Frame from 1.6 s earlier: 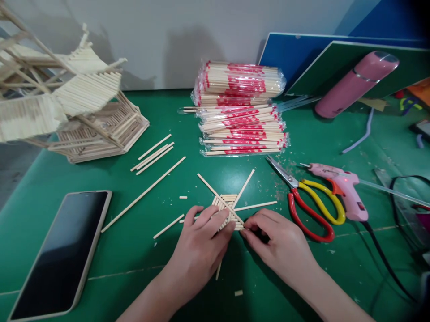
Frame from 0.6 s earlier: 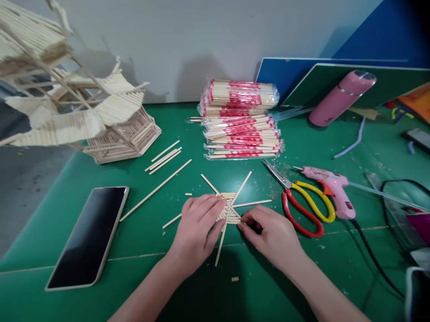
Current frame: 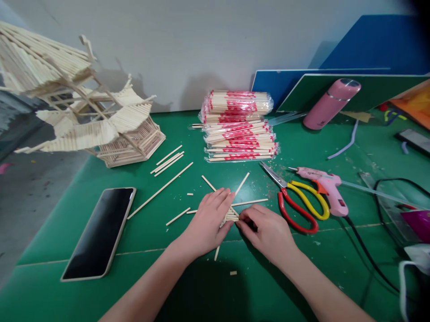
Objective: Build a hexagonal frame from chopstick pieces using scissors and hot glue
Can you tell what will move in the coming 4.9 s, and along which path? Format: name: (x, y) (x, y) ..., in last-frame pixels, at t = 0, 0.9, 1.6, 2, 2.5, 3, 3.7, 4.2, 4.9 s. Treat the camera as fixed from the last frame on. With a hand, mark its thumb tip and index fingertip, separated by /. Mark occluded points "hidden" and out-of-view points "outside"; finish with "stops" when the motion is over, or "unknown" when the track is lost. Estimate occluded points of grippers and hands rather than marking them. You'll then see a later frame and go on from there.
left hand: (231, 220)/(236, 197) (230, 220)/(236, 197) (229, 218)/(236, 197) (230, 218)/(236, 198) (229, 219)/(236, 198) (220, 218)/(233, 204) (224, 224)/(235, 211) (226, 223)/(234, 212) (234, 213)/(238, 196)

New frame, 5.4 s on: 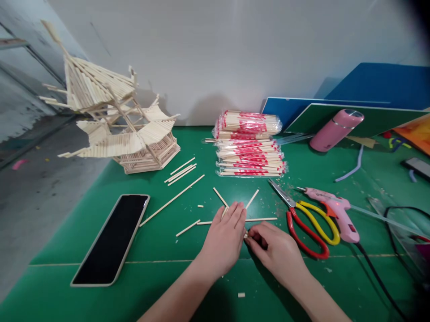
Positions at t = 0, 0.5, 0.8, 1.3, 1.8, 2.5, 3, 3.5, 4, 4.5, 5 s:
left hand: (244, 230)/(249, 212) (245, 229)/(248, 211) (245, 229)/(248, 212) (201, 228)/(211, 219) (221, 239)/(224, 224) (176, 226)/(174, 230) (243, 263)/(235, 298) outside (179, 230)/(172, 221) (222, 251)/(235, 238) (194, 225)/(192, 214)
right hand: (251, 238)/(252, 243) (251, 237)/(252, 241) (252, 238)/(252, 241) (252, 239)/(251, 240) (252, 240)/(251, 240) (284, 242)/(283, 235) (250, 295)/(248, 252) (305, 264)/(297, 282) (322, 231)/(325, 234) (313, 232)/(313, 227) (317, 229)/(319, 221)

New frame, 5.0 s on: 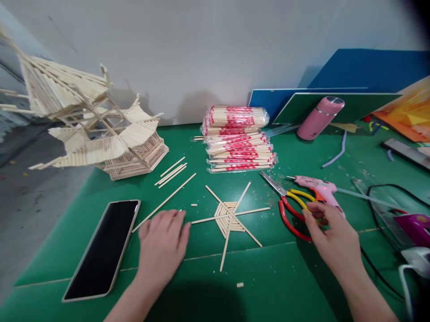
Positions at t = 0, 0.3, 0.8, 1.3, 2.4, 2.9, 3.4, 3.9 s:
short wooden chopstick piece: (171, 221) (171, 221) (219, 246) (235, 239) (241, 241) (242, 242) (241, 241) (237, 237)
left hand: (187, 225)/(185, 214) (167, 224)/(164, 227) (207, 250)/(212, 248) (229, 244)/(233, 246) (229, 246)/(235, 242) (228, 250)/(236, 244) (229, 249)/(236, 243) (225, 243)/(231, 240)
right hand: (306, 214)/(307, 207) (304, 212)/(304, 205) (284, 224)/(281, 214) (250, 239)/(243, 236) (250, 228)/(245, 224) (247, 229)/(242, 228) (247, 229)/(241, 230) (253, 231)/(250, 227)

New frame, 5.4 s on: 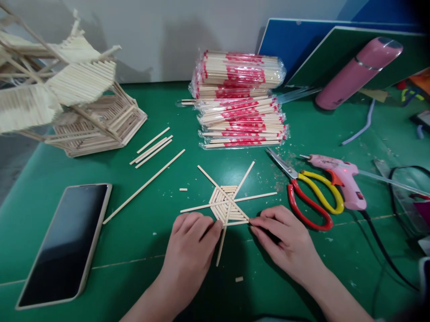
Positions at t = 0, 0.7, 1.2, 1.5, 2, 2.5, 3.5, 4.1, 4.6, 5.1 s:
left hand: (218, 231)/(225, 225) (222, 230)/(226, 227) (224, 227)/(228, 225) (225, 224)/(228, 225) (223, 224)/(227, 226) (225, 224)/(226, 230) (226, 226)/(226, 231) stops

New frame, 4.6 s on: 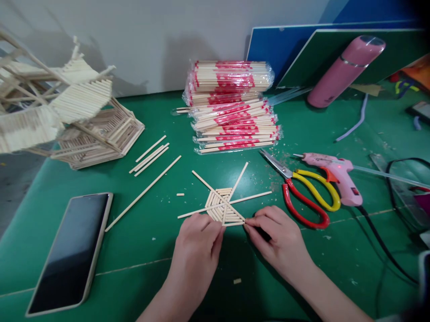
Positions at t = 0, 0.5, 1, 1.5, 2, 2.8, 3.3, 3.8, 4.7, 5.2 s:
short wooden chopstick piece: (231, 224) (231, 224) (231, 223) (231, 224) (231, 224) (231, 224) (232, 223) (231, 224) (229, 217) (201, 204)
scissors with red and yellow handles: (298, 185) (298, 185) (298, 185) (298, 185) (298, 185) (298, 185) (298, 185) (298, 185) (295, 186) (310, 197)
left hand: (221, 227)/(223, 237) (221, 227)/(224, 236) (221, 226)/(224, 235) (221, 226)/(223, 235) (221, 227)/(224, 236) (222, 226)/(222, 237) (221, 226)/(224, 237) (222, 227)/(225, 235) (221, 233)/(221, 238) (198, 219)/(202, 223)
right hand: (251, 227)/(245, 225) (250, 226)/(245, 224) (252, 226)/(245, 224) (250, 226)/(245, 225) (251, 226)/(245, 225) (251, 225)/(245, 225) (252, 225)/(245, 225) (251, 226)/(245, 226) (314, 195)/(310, 182) (321, 204)/(316, 189)

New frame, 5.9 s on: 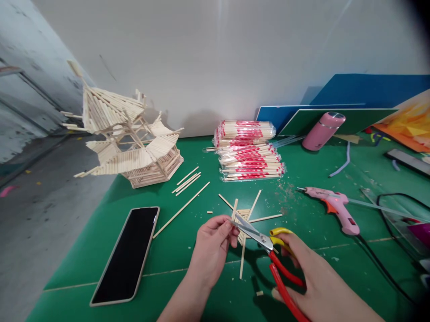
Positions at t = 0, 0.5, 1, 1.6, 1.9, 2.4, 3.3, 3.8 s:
short wooden chopstick piece: (234, 212) (242, 220) (245, 223) (247, 223) (250, 225) (254, 229) (256, 238) (253, 224)
scissors with red and yellow handles: (277, 254) (279, 256) (281, 260) (279, 262) (280, 264) (282, 267) (287, 272) (279, 262)
left hand: (233, 222)/(233, 222) (241, 229)/(237, 225) (244, 232)/(242, 229) (243, 230)/(247, 234) (247, 234)/(250, 248) (248, 237)/(252, 252) (252, 254)/(251, 253) (248, 238)/(257, 241)
right hand: (278, 286)/(273, 241) (279, 272)/(272, 240) (278, 274)/(276, 252) (274, 274)/(271, 255) (276, 276)/(273, 252) (275, 280)/(274, 263) (276, 289)/(282, 270) (269, 274)/(272, 256)

